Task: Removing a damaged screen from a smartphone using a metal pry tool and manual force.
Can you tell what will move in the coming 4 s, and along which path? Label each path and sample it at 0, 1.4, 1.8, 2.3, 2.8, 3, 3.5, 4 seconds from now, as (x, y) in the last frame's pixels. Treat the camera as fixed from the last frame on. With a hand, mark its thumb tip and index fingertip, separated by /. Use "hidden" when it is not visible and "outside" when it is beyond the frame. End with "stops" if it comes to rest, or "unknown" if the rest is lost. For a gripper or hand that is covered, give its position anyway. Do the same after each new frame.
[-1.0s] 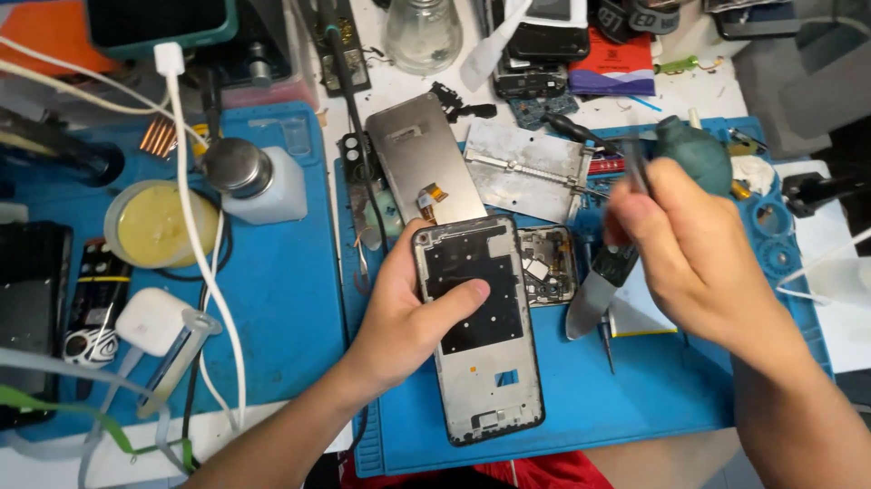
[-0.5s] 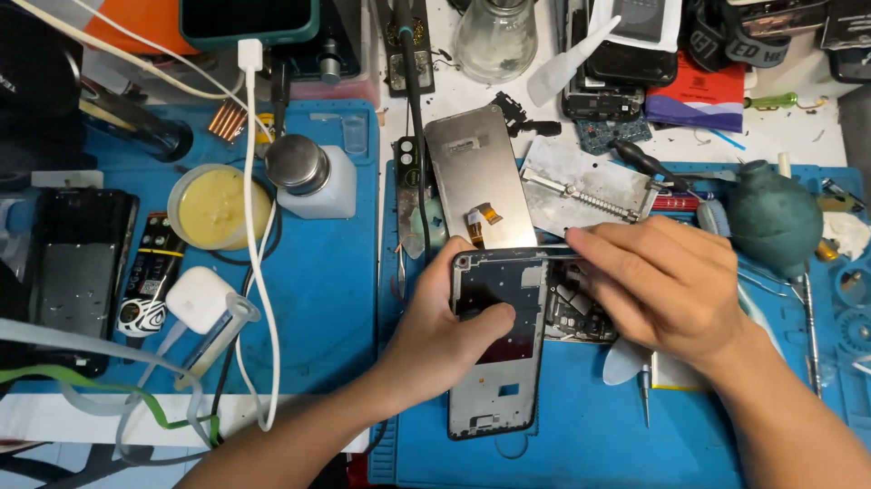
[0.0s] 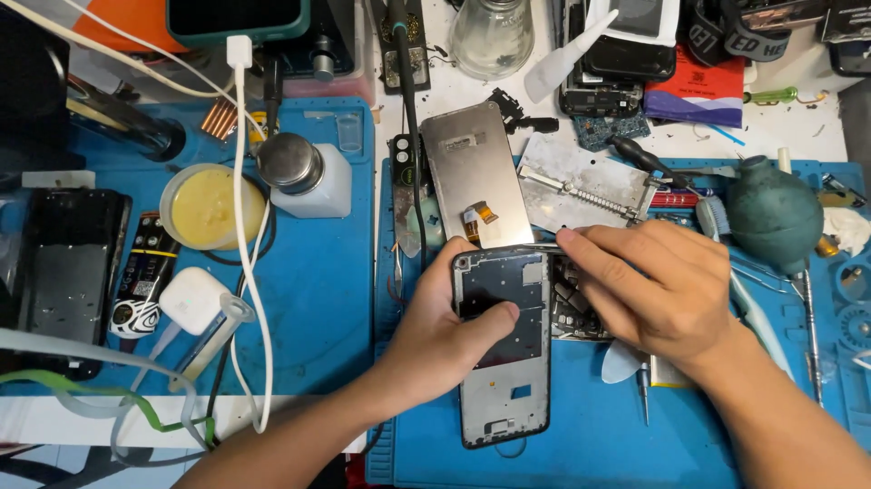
smartphone frame with black and silver plate: (504, 345) (502, 339) (499, 331) (516, 347) (518, 352) (516, 353) (527, 370) (525, 363)
metal tweezers: (558, 250) (574, 255) (623, 265) (591, 277) (566, 293) (574, 303) (604, 332) hidden
left hand: (517, 304)/(509, 262) (526, 297)/(516, 254) (525, 287)/(514, 245) (544, 312)/(522, 286) (544, 316)/(520, 291) (544, 318)/(522, 293) (553, 339)/(523, 310) (538, 310)/(515, 273)
right hand: (589, 262)/(566, 238) (600, 259)/(587, 245) (608, 271)/(604, 233) (575, 272)/(577, 256) (568, 298)/(577, 263) (570, 289)/(580, 270) (595, 299)/(596, 290) (661, 279)/(643, 294)

